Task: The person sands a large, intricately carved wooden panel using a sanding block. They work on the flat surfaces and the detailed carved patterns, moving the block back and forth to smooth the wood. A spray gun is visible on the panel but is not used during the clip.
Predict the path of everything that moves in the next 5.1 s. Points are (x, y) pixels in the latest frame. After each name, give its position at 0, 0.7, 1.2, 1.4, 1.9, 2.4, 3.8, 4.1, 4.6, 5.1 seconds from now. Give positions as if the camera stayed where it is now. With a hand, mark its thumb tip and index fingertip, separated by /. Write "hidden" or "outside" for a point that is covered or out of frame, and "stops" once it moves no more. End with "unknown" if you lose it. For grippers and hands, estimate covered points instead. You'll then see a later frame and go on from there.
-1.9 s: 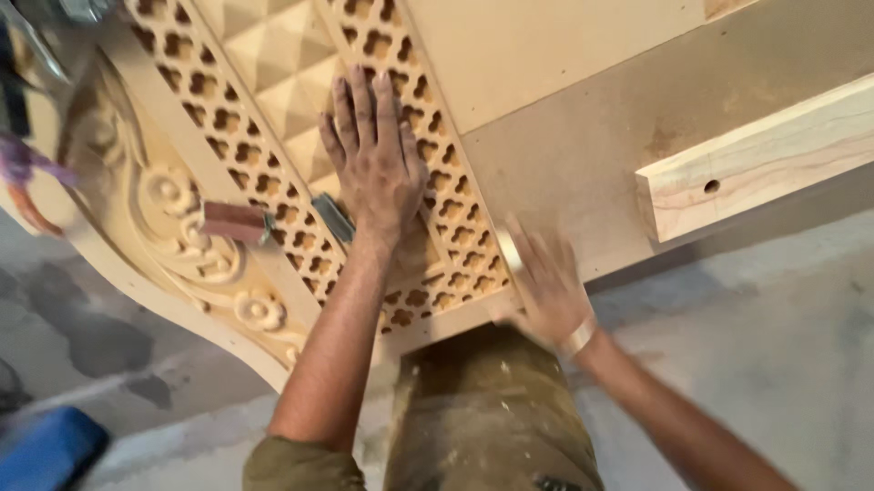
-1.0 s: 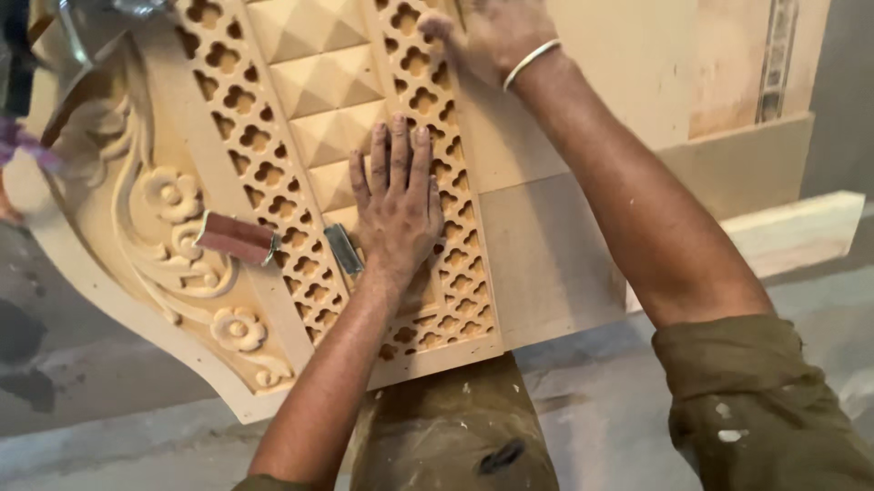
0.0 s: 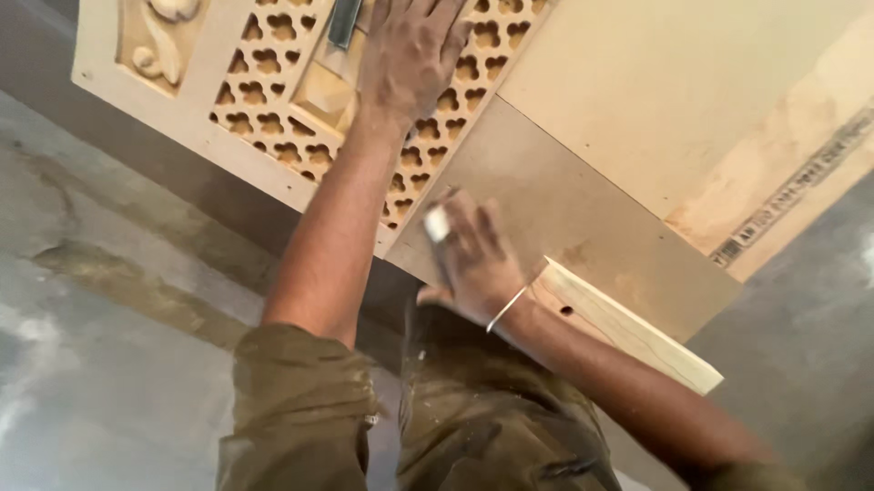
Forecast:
flat dark sandpaper piece: (440, 213) (496, 177) (545, 201) (553, 252) (547, 215) (560, 240) (645, 188) outside outside outside
left hand: (471, 23)/outside (480, 312)/(451, 287) (541, 292)/(515, 278) (545, 293)/(526, 281) (542, 287)/(529, 279) (544, 276)/(528, 273) (585, 186)/(548, 179) (581, 176)/(546, 161) (611, 174)/(582, 154) (619, 173)/(562, 161)
right hand: (423, 301)/(444, 219) (551, 185)/(495, 190) (599, 244)/(534, 196) (613, 300)/(570, 263) (592, 241)/(566, 211) (618, 286)/(575, 238) (659, 268)/(636, 216) outside outside outside

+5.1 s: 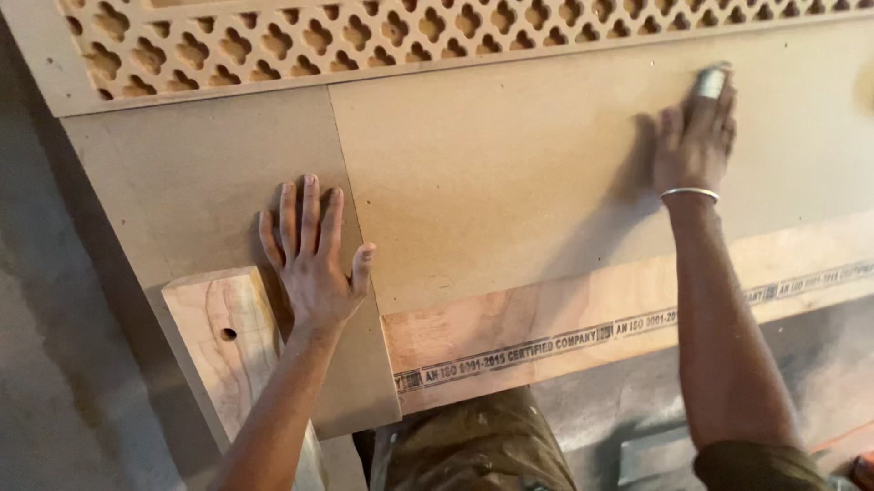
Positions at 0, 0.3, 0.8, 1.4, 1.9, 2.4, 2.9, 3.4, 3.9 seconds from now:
flat dark sandpaper piece: (712, 79) (352, 123) (644, 75) (505, 163) (529, 229) (708, 194) outside outside outside
roll of masking tape: hidden hidden outside outside outside outside outside (608, 224) (608, 224)
left hand: (361, 238)/(332, 191) (342, 235)/(321, 191) (483, 169)/(427, 131) (480, 170)/(434, 131) (479, 170)/(437, 130) (591, 168)/(561, 117) (835, 112)/(845, 83) (603, 159)/(577, 149) (709, 130)/(684, 88)
right hand: (641, 109)/(685, 77) (329, 205)/(329, 142) (574, 129)/(627, 77) (507, 231)/(516, 198) (517, 245)/(541, 198) (657, 208)/(697, 175) outside outside (828, 104)/(869, 51)

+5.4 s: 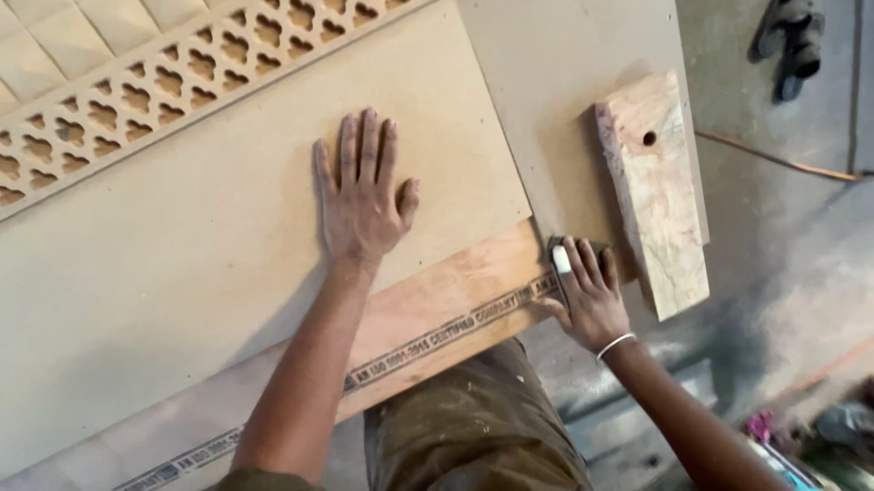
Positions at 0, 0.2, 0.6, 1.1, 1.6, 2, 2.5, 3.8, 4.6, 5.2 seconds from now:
flat dark sandpaper piece: (574, 248) (517, 125) (585, 268) (586, 270) (587, 272) (588, 274) outside (680, 70) (681, 171) (489, 112)
left hand: (414, 181)/(386, 122) (414, 183)/(386, 127) (420, 157)/(378, 110) (434, 153)/(388, 105) (428, 168)/(386, 123) (435, 149)/(394, 102) (428, 150)/(386, 102) (636, 129)/(583, 111) (632, 124)/(597, 102) (635, 137)/(606, 121)
right hand: (528, 288)/(551, 227) (486, 194)/(507, 130) (549, 316)/(578, 262) (472, 108)/(530, 42) (476, 134)/(521, 68) (551, 324)/(574, 261) outside (673, 164)/(678, 100) (674, 238)/(685, 178) (568, 138)/(513, 109)

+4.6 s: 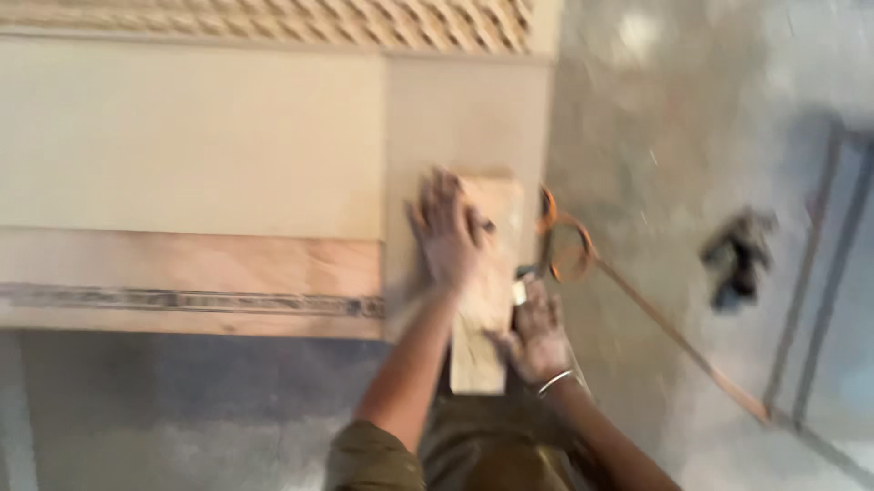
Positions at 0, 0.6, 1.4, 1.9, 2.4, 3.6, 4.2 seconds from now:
flat dark sandpaper piece: (526, 277) (390, 148) (522, 91) (542, 172) (605, 91) outside outside
left hand: (477, 205)/(456, 175) (478, 217)/(465, 196) (463, 214)/(438, 193) (565, 250)/(513, 235) (674, 72)/(624, 55) outside outside
right hand: (498, 329)/(526, 284) (434, 195)/(406, 153) (537, 173)/(520, 108) (585, 176)/(563, 169) (657, 61)/(625, 55) outside outside

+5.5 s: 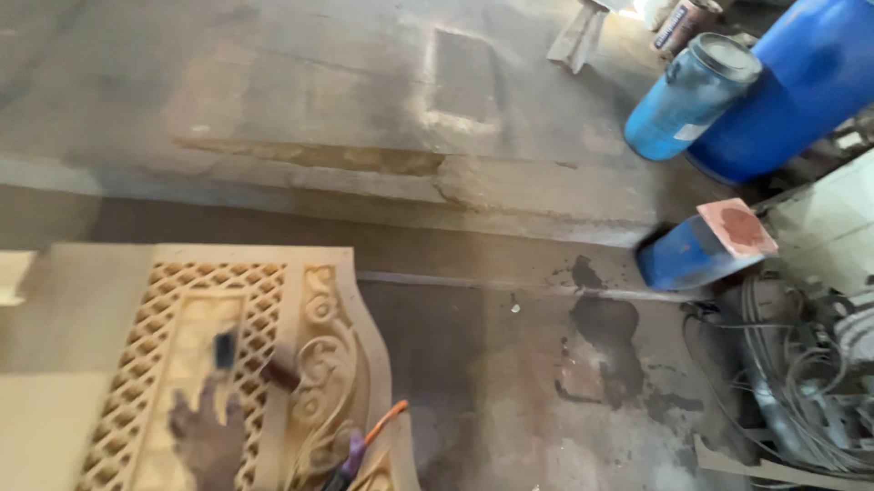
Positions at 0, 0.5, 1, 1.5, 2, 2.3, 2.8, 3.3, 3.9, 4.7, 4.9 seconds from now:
small folded grey sandpaper: (224, 349) (224, 349) (240, 362) outside outside outside outside outside outside outside outside
left hand: (239, 404)/(212, 386) (244, 372)/(226, 360) (245, 378)/(242, 375) outside outside outside outside outside outside outside outside
right hand: (396, 443)/(396, 429) (419, 387)/(420, 375) (379, 446)/(381, 434) outside outside outside outside outside outside outside outside

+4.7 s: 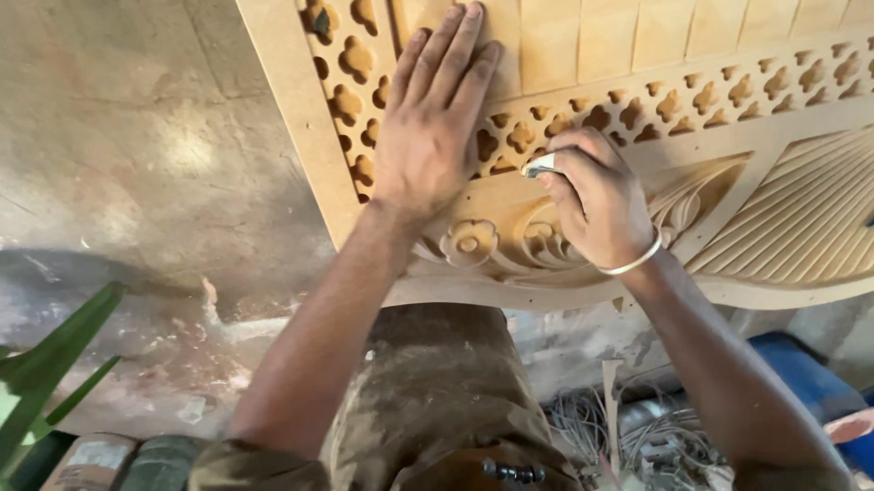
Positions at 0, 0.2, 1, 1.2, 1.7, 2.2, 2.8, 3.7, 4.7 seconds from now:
small folded grey sandpaper: (538, 166) (511, 167) (484, 150) (506, 163) (492, 144) (527, 152) (517, 151) (505, 138) hidden
left hand: (467, 94)/(491, 31) (432, 94)/(451, 27) (437, 92)/(442, 28) (438, 91)/(442, 28) (428, 99)/(446, 38) (427, 103)/(449, 40) (418, 105)/(446, 40) (393, 108)/(413, 41) (452, 141)/(458, 112)
right hand: (543, 176)/(544, 167) (520, 172)/(525, 164) (493, 171)/(501, 148) (491, 154)/(497, 146) (498, 153)/(504, 140) (501, 152)/(505, 143) (484, 157)/(493, 142) (474, 133)/(471, 121) (470, 152)/(483, 119)

